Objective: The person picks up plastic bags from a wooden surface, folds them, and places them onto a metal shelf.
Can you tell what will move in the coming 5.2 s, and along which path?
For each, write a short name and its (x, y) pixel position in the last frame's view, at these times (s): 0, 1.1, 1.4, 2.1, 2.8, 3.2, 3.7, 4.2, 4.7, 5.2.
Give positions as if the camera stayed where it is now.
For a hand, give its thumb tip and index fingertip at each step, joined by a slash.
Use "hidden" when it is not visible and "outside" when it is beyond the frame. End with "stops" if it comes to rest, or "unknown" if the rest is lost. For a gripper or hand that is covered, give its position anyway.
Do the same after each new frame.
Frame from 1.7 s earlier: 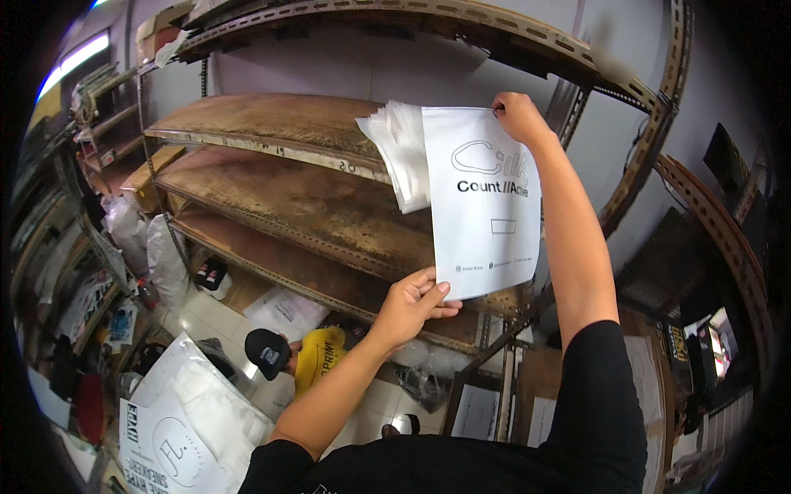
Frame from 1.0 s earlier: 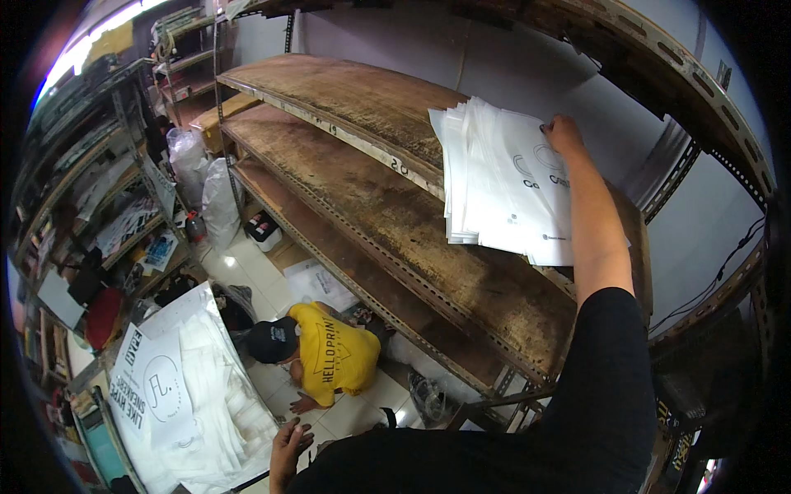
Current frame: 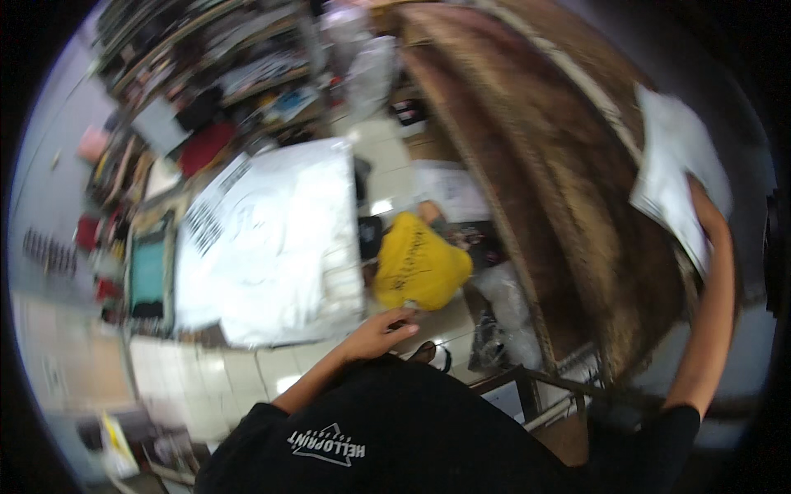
left hand: (415, 330)/(416, 313) (269, 337)/(279, 326) (239, 357)/(245, 345) (200, 327)/(210, 322) (213, 394)/(224, 392) (197, 417)/(208, 415) (195, 439)/(211, 437) (206, 420)/(223, 417) (216, 395)/(230, 393) (233, 393)/(245, 389)
right hand: (685, 174)/(684, 170) (420, 239)/(430, 200) (287, 283)/(292, 256) (250, 343)/(262, 336) (245, 424)/(262, 428) (218, 435)/(234, 439) (204, 461)/(219, 467) (212, 446)/(234, 451) (242, 428)/(262, 429) (320, 430)/(329, 433)

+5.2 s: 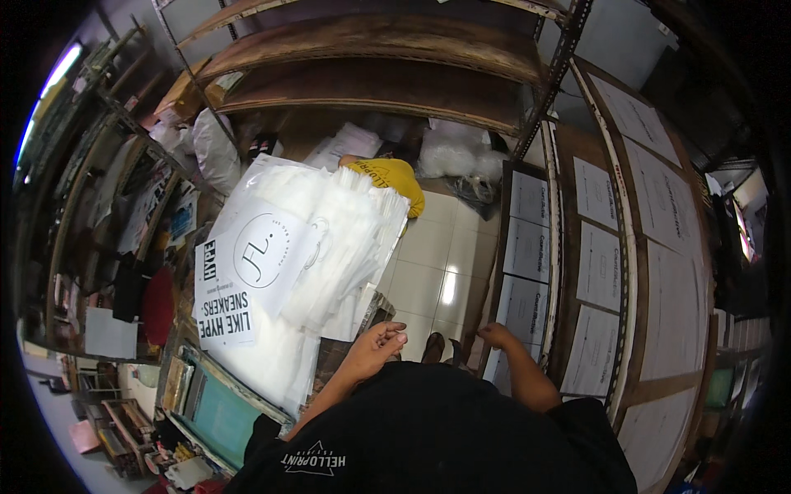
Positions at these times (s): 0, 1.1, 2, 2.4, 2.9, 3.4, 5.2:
left hand: (401, 338)/(403, 329) (421, 234)/(424, 235) (420, 181)/(419, 191) (413, 178)/(411, 185) (404, 186)/(404, 192) (395, 186)/(396, 193) (404, 195)/(408, 197)
right hand: (476, 332)/(483, 332) (501, 263)/(507, 266) (465, 163)/(466, 162) (481, 7)/(475, 11) outside outside unknown

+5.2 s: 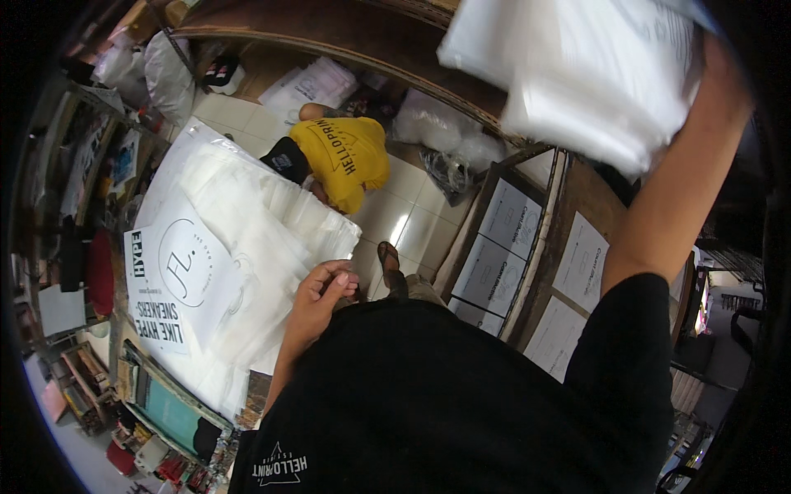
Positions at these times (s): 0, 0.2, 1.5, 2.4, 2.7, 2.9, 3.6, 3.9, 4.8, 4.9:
stack of white printed plastic bags: hidden (570, 95) (440, 185) (436, 117) (446, 119) (449, 123) (458, 126) (451, 128) (444, 124) (444, 124)
left hand: (344, 275)/(351, 266) (339, 289)/(348, 280) (373, 325)/(374, 325) (371, 319)/(369, 324) (372, 310)/(370, 317) (372, 306)/(370, 315) (372, 297)/(368, 308) (370, 299)/(365, 310) (364, 314)/(359, 326) (363, 321)/(360, 332)

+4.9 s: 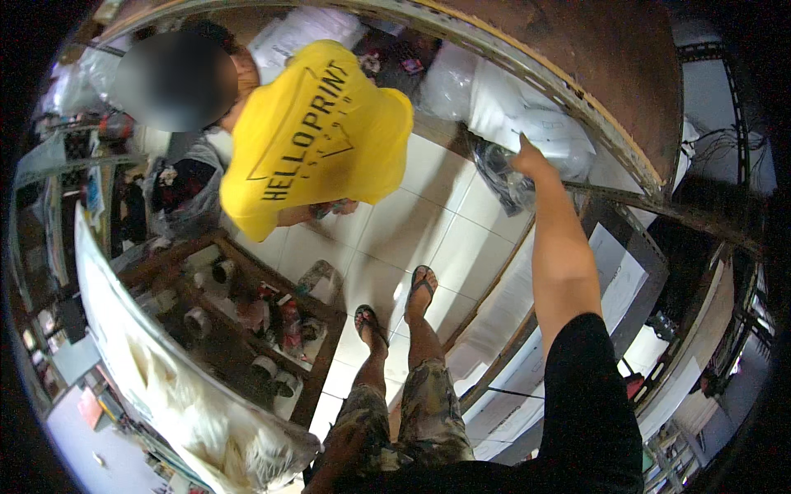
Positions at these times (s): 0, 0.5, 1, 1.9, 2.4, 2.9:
left hand: (363, 432)/(362, 430) (352, 450)/(358, 435) (340, 462)/(347, 445) (311, 474)/(325, 465) (314, 481)/(327, 479) outside/(335, 491)
right hand: (510, 161)/(524, 131) (450, 168)/(415, 105) (546, 273)/(560, 255) (421, 374)/(441, 361) outside outside

